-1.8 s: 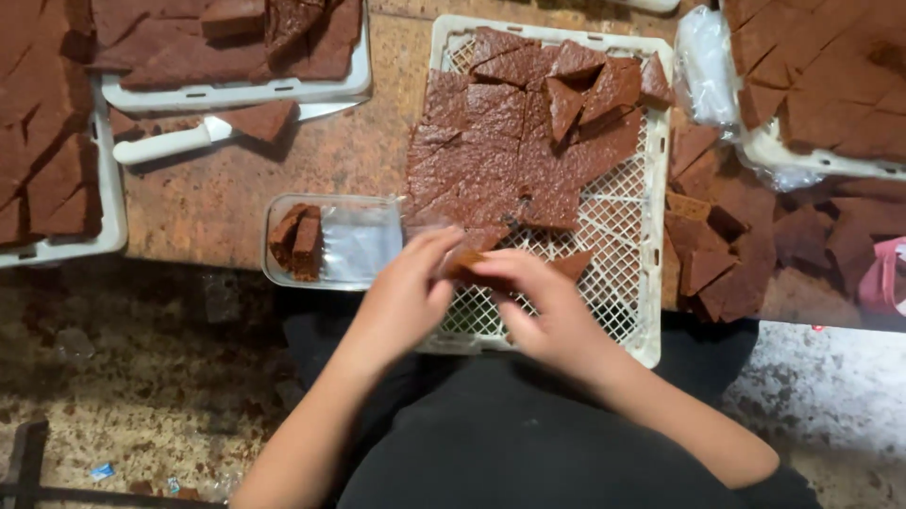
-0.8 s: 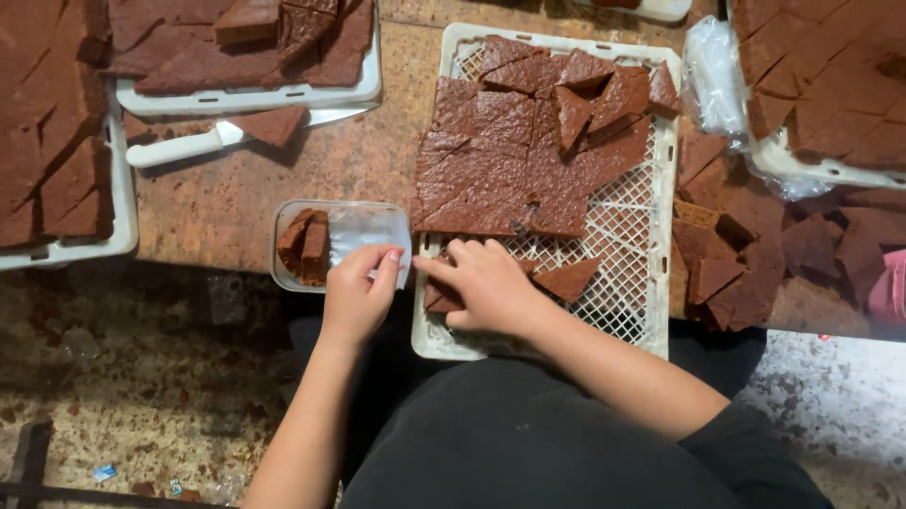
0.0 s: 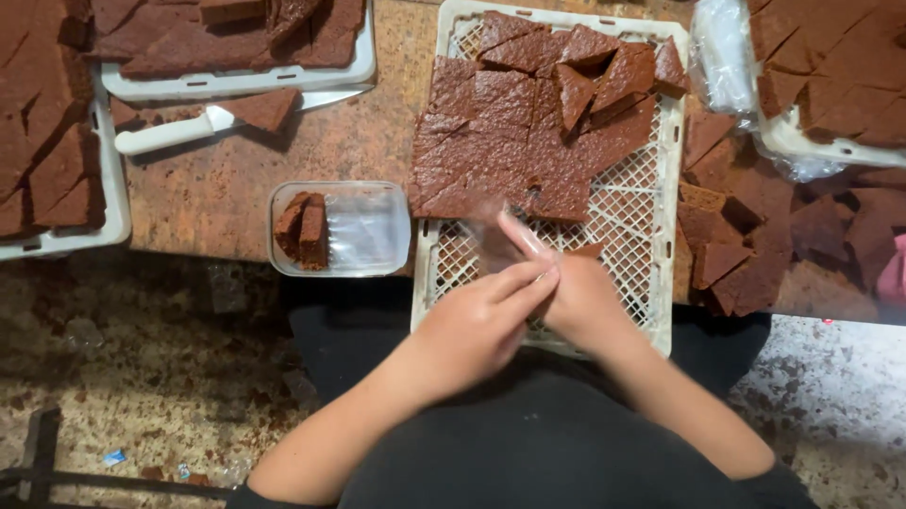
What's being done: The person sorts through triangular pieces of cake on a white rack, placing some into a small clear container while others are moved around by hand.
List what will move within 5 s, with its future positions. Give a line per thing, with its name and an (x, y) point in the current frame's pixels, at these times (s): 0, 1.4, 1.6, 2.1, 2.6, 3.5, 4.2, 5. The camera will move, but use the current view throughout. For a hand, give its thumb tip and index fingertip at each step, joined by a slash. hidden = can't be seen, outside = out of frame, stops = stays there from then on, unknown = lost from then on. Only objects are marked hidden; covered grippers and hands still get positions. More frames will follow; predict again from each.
triangular cake piece: hidden (552, 238) (526, 260) (536, 31) hidden hidden hidden hidden
triangular cake piece: (501, 263) (501, 263) (501, 263) (501, 263) (497, 231) hidden hidden hidden
triangular cake piece: (586, 253) (586, 253) (586, 253) (586, 253) (568, 261) (551, 268) (629, 237) (605, 274)
small clear plastic bag: (507, 238) (474, 238) (482, 243) (526, 88) hidden hidden hidden hidden
small clear plastic bag: hidden hidden hidden hidden hidden (363, 222) (372, 219) (457, 240)
left hand: (519, 319)/(562, 276) (480, 255)/(486, 254) (485, 271)/(499, 242) (397, 251)/(403, 227) (413, 242)/(405, 230) (396, 251)/(394, 251) (414, 242)/(413, 235) (481, 268)/(477, 264)
right hand: (525, 283)/(507, 243) (579, 255)/(583, 221) (553, 283)/(547, 254) (596, 224)/(578, 170) (515, 245)/(509, 214) (561, 302)/(547, 243) (609, 256)/(645, 212) (585, 301)/(595, 263)

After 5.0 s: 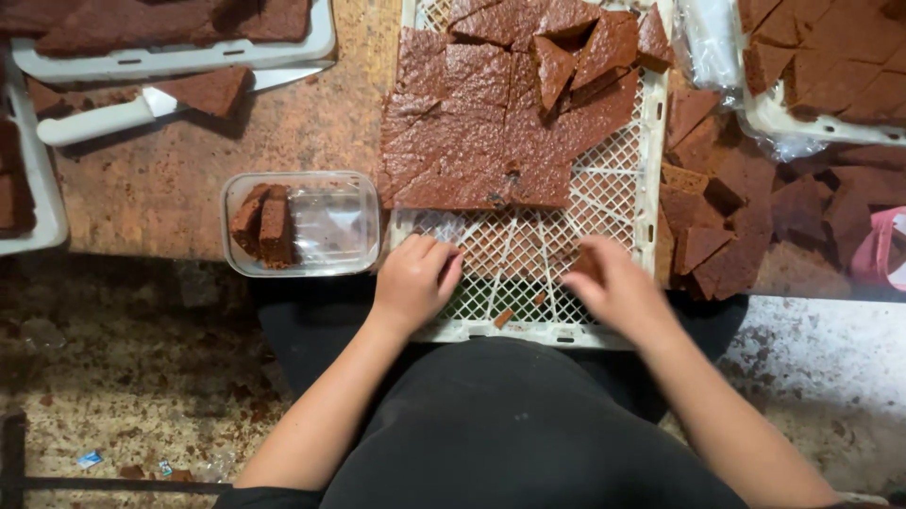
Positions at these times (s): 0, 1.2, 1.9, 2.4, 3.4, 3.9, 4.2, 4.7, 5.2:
triangular cake piece: (586, 263) (635, 265) (509, 269) (547, 97) hidden hidden hidden hidden hidden
triangular cake piece: (549, 192) (549, 192) (549, 192) (549, 192) (565, 218) (615, 196) (632, 214) (585, 193) (614, 226)
small clear plastic bag: (432, 229) (440, 226) (465, 263) (537, 139) hidden hidden hidden hidden hidden
small clear plastic bag: (334, 222) (334, 222) (334, 222) (334, 222) (419, 244) (422, 231) stops
left hand: (457, 258)/(453, 254) (454, 249)/(460, 248) (474, 288)/(502, 250) (401, 247)/(416, 210) (430, 271)/(436, 273) (444, 269)/(445, 270) stops
right hand: (565, 288)/(576, 248) (637, 237)/(625, 225) (531, 297)/(518, 266) (587, 223)/(584, 161) (574, 206)/(580, 179) (610, 205)/(627, 186) (631, 211)/(601, 204) (576, 204)/(587, 188) (613, 238)/(616, 226)

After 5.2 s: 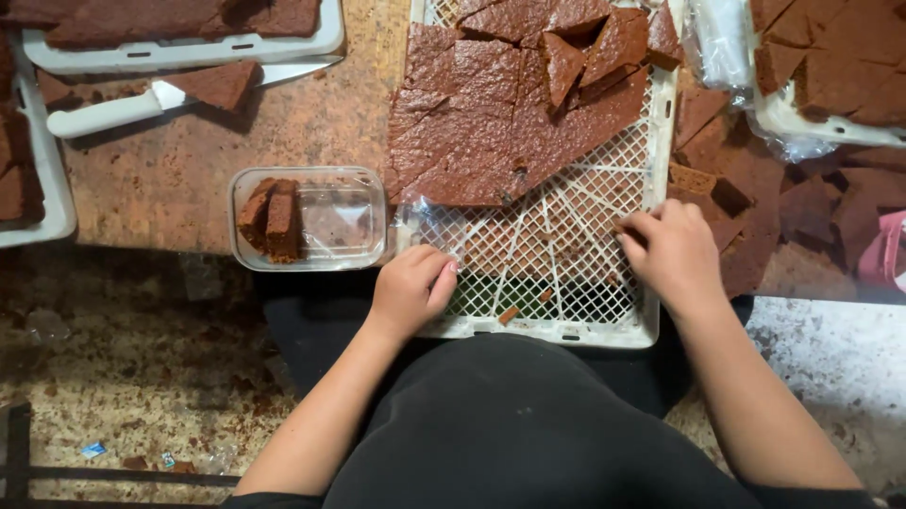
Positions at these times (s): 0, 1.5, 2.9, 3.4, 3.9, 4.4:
crumbly triangular cake piece: (531, 167) (527, 184) (603, 211) (641, 273) (603, 260) (563, 280)
small clear plastic bag: (429, 223) (338, 222) (340, 207) (341, 209) (341, 205) (348, 228)
left hand: (453, 265)/(453, 267) (391, 244)/(378, 246) (383, 237)/(384, 229) (381, 237)/(382, 228) (380, 226)/(367, 218) (550, 295)/(569, 247)
right hand: (622, 238)/(625, 226) (532, 213)/(540, 159) (595, 226)/(608, 203) (667, 255)/(631, 243) (632, 272)/(598, 226) (561, 293)/(560, 239)

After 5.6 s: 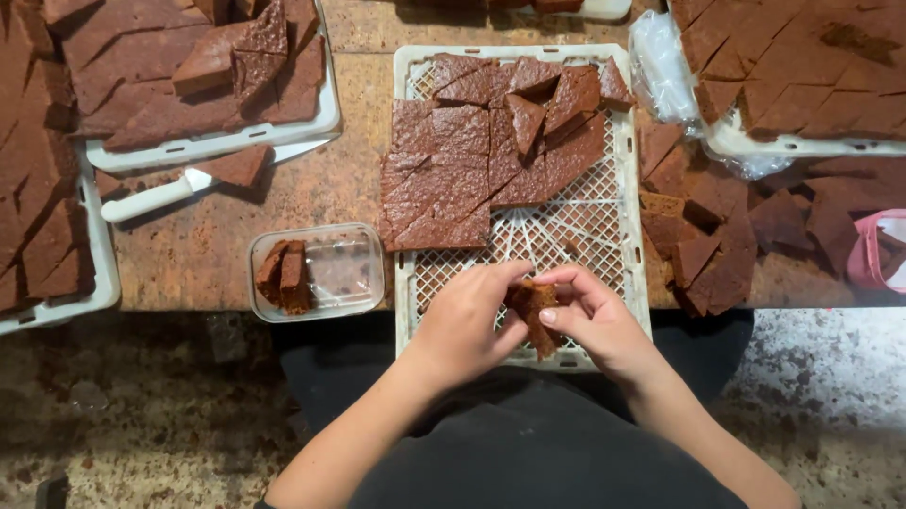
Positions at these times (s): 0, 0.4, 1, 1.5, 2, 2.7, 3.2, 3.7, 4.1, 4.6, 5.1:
triangular cake piece: (473, 230) (473, 230) (473, 230) (473, 230) (473, 230) (497, 245) (600, 189) (558, 258) (613, 253) (582, 221) (563, 278)
left hand: (512, 319)/(529, 265) (509, 316)/(509, 252) (505, 315)/(498, 238) (512, 304)/(484, 238) (418, 272)/(392, 286) (358, 283)/(343, 283) (366, 278)/(361, 276) (363, 284)/(362, 267) (367, 277)/(375, 269) (373, 277)/(377, 268) (376, 269)/(382, 259)
right hand: (535, 317)/(531, 275) (540, 329)/(531, 289) (562, 320)/(545, 282) (556, 336)/(553, 294) (521, 329)/(511, 307) (516, 273)/(512, 249) (603, 214)/(617, 197) (566, 278)/(564, 248) (621, 256)/(628, 218) (585, 242)/(582, 211) (571, 298)/(567, 269)

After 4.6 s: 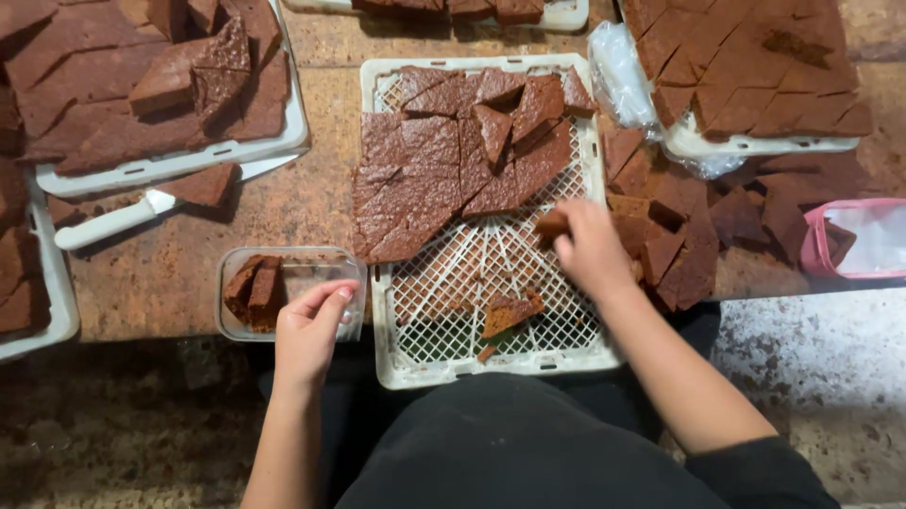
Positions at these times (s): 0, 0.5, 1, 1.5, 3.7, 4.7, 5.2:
triangular cake piece: (552, 225) (537, 281) (594, 254) (511, 282) hidden hidden hidden
small clear plastic bag: (328, 287) (332, 279) (383, 274) (506, 282) hidden hidden hidden
crumpled bundle of plastic bags: (715, 165) (715, 165) (715, 165) (715, 165) (715, 165) (719, 149) (728, 141)
left hand: (349, 289)/(352, 280) (351, 282)/(357, 271) (399, 294)/(422, 268) (504, 360)/(535, 337) (339, 289)/(311, 254) (338, 287)/(320, 257) (341, 287)/(327, 256)
right hand: (558, 245)/(553, 215) (547, 301)/(541, 272) (589, 286)/(594, 227) (536, 297)/(510, 287) (815, 197)/(822, 195) (726, 157)/(742, 128) (761, 148)/(750, 133)

